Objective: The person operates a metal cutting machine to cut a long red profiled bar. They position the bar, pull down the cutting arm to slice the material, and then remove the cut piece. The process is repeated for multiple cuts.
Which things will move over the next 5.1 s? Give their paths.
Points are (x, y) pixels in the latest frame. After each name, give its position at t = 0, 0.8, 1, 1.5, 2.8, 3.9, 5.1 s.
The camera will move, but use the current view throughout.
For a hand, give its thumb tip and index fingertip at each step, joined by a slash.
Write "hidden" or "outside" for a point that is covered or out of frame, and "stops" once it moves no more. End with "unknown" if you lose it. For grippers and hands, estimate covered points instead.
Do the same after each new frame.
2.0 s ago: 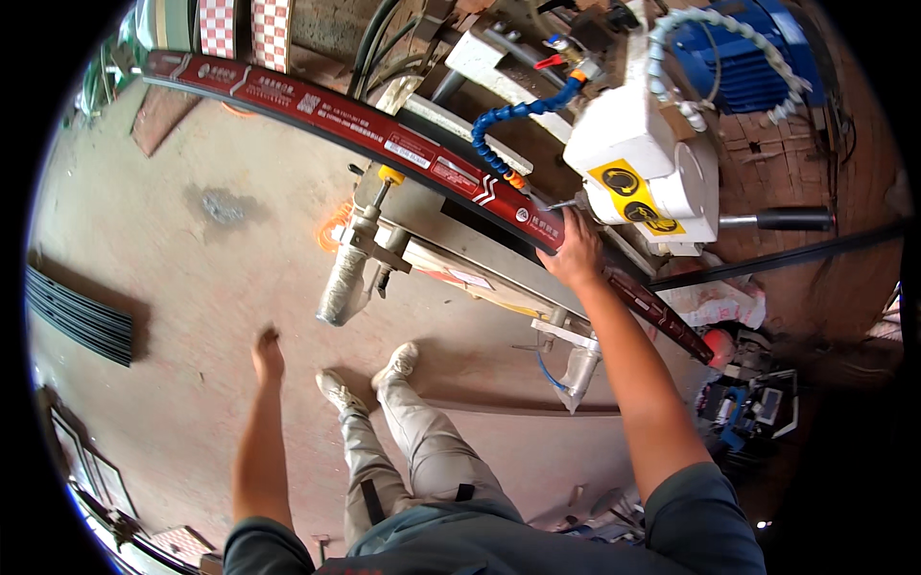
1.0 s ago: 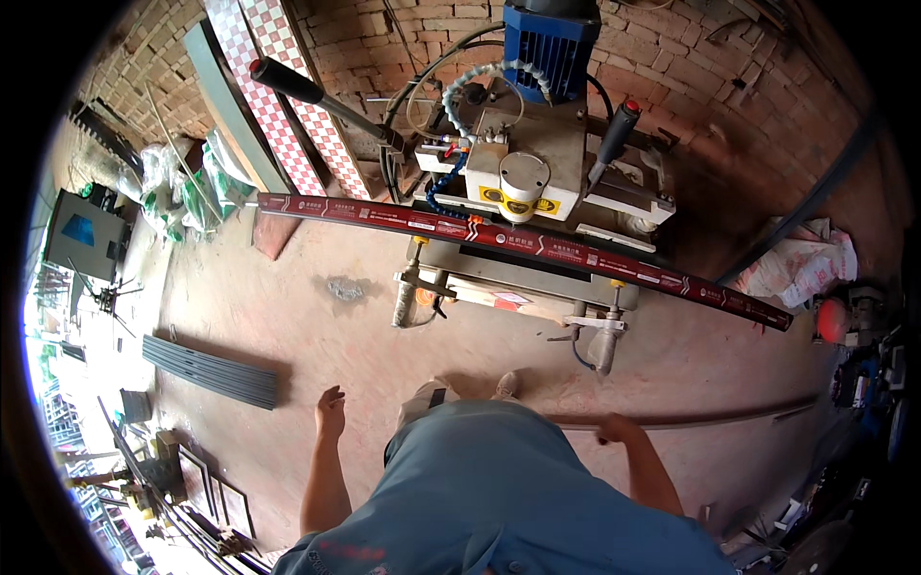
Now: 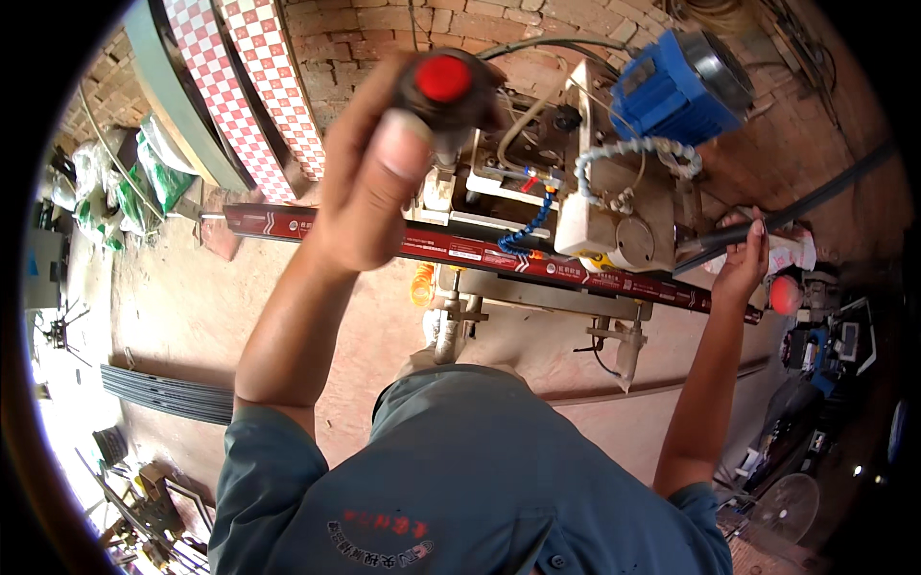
long red profiled bar: (532, 266) (485, 257) (479, 257) (475, 256) stops
long lever with black grip and red button: (443, 101) (488, 126) stops
white cutting head with blue motor: (622, 208) (643, 215) (643, 221) (648, 228) (675, 212) (681, 226) (682, 245)
left hand: (399, 125)/(475, 84) (401, 253)/(391, 226) (400, 252)/(391, 224) (400, 252)/(391, 225) (430, 294)/(414, 274) (427, 244)/(424, 240) (425, 254)/(422, 229)
right hand: (759, 227)/(753, 209) (776, 224)/(769, 212) (777, 225)/(768, 212) (779, 229)/(768, 218) (781, 201)/(776, 218) (783, 212)/(771, 218) (780, 207)/(769, 229)

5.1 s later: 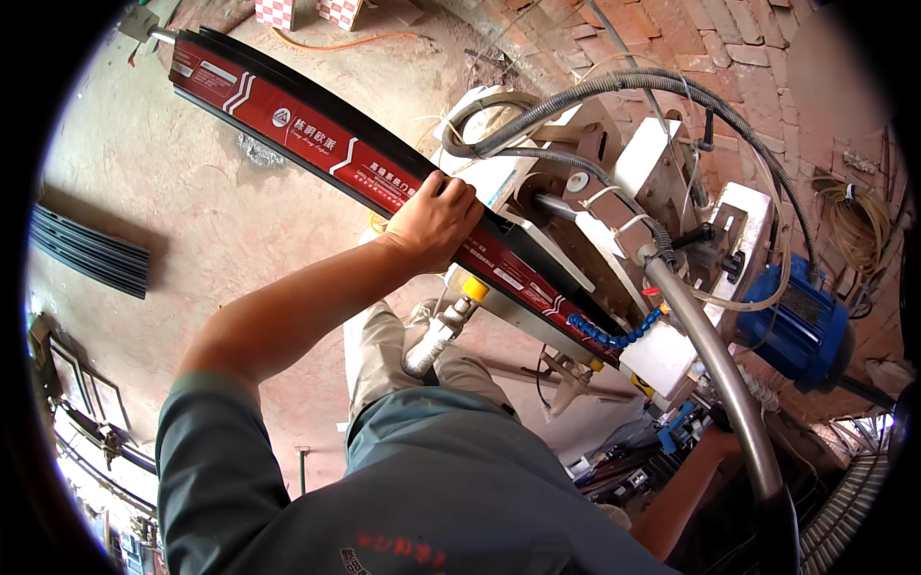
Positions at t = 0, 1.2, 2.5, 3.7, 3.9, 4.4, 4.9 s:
long red profiled bar: (511, 273) (507, 270) (507, 256) (507, 268) (502, 265) (510, 272) (478, 240)
left hand: (454, 236)/(468, 203) (443, 241)/(465, 203) (446, 238)/(464, 203) (462, 272)/(469, 204) (467, 270)/(468, 205) (489, 242)/(466, 202) (504, 221)/(476, 191)
right hand: (765, 419)/(748, 424) (479, 309)/(536, 260) (472, 276)/(547, 231) (485, 266)/(545, 226) (481, 267)/(534, 228) (485, 289)/(530, 256) (489, 325)/(526, 303)

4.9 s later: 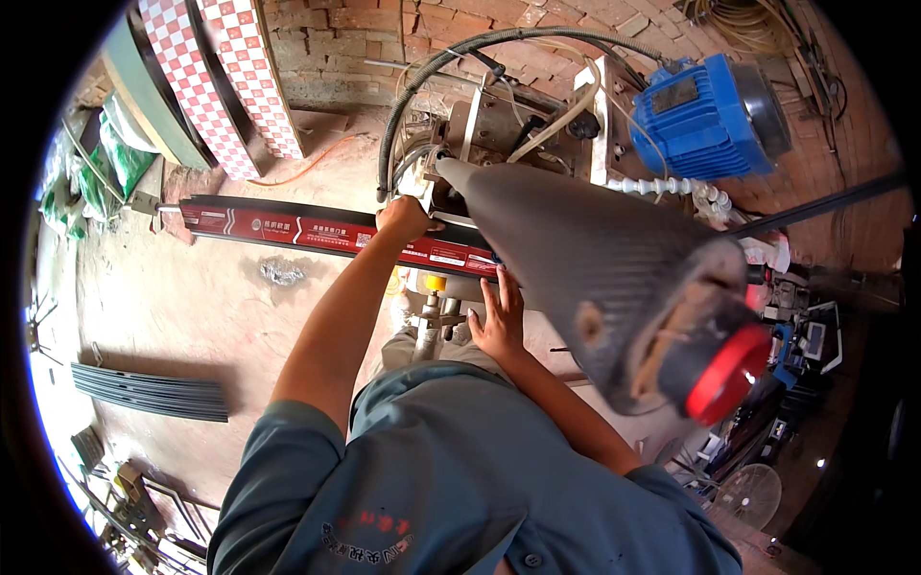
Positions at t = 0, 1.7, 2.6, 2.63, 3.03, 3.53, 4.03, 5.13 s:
short gray metal bar: hidden (325, 228) (308, 214) (311, 214) (349, 205) (333, 195) (331, 211) (361, 214)
left hand: (441, 228)/(414, 220) (270, 244)/(281, 234) (264, 224)/(282, 212) (269, 221)/(284, 210) (309, 197)/(316, 193) (287, 201)/(299, 184) (294, 212)/(306, 199) (323, 224)/(351, 209)
right hand: (473, 313)/(485, 279) (461, 390)/(481, 374) (295, 213)/(321, 189) (305, 216)/(331, 192) (439, 321)/(460, 316) (436, 326)/(458, 322) (443, 330)/(462, 332) (448, 357)/(475, 355)

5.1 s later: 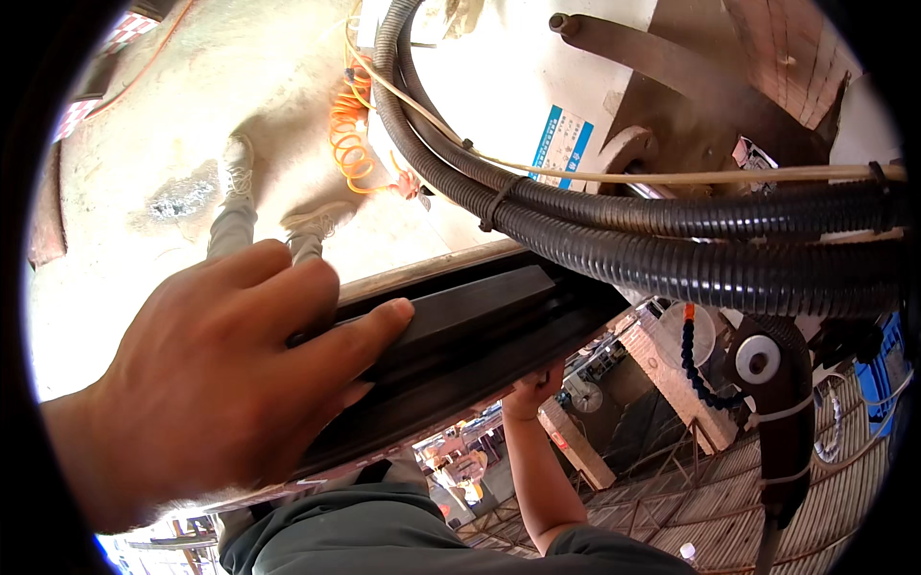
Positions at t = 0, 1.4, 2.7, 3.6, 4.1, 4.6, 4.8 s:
short gray metal bar: (432, 319) (470, 303) (486, 305) (483, 291) (469, 301) (463, 305) (479, 310)
left hand: (329, 394)/(387, 308) (383, 338)/(435, 292) (364, 347)/(434, 295) (376, 324)/(448, 279) (363, 344)/(434, 304) (376, 342)/(437, 292) (381, 358)/(452, 305)

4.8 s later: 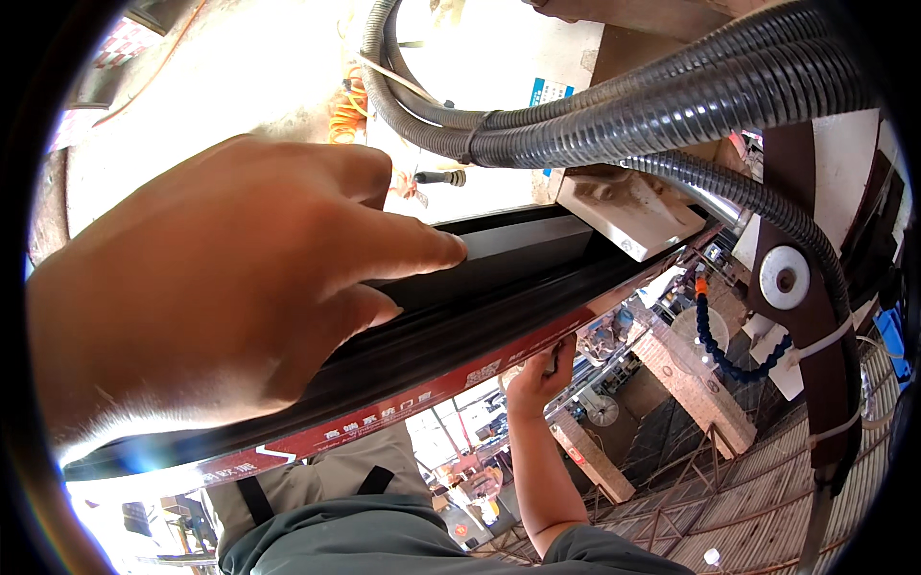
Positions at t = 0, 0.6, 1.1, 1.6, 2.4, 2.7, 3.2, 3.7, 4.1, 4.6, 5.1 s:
short gray metal bar: (468, 262) (456, 278) (443, 284) (452, 256) (486, 252) (482, 253) (470, 258) (500, 267) (508, 263) (467, 272) (500, 275)
left hand: (361, 318)/(438, 257) (375, 346)/(425, 260) (350, 318)/(402, 242) (345, 312)/(406, 252) (379, 297)/(461, 252) (372, 297)/(455, 252) (376, 310)/(441, 244) (399, 335)/(460, 268) (402, 317)/(472, 260) (359, 347)/(414, 256) (387, 324)/(462, 275)

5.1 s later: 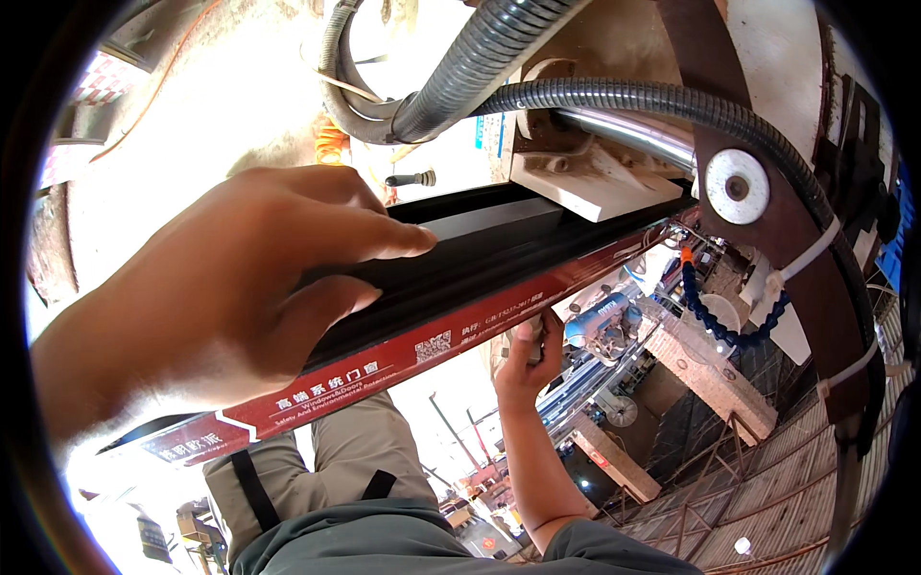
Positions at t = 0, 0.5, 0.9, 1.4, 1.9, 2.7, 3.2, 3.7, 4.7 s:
short gray metal bar: (439, 241) (477, 250) (157, 450) hidden hidden hidden hidden hidden hidden
black smartphone: hidden hidden hidden hidden hidden hidden (547, 535) outside outside
left hand: (337, 296)/(404, 247) (439, 272)/(475, 204) (210, 542)/(193, 508) outside/(304, 559) (392, 548)/(396, 520) (466, 549)/(470, 529) (519, 562)/(530, 537) outside/(617, 573) outside/(592, 566)
right hand: (523, 328)/(537, 302) (517, 322)/(536, 297) (500, 393)/(529, 370) (422, 488)/(438, 454) (417, 474)/(413, 454) (458, 540)/(457, 531) (541, 548)/(543, 540) outside outside

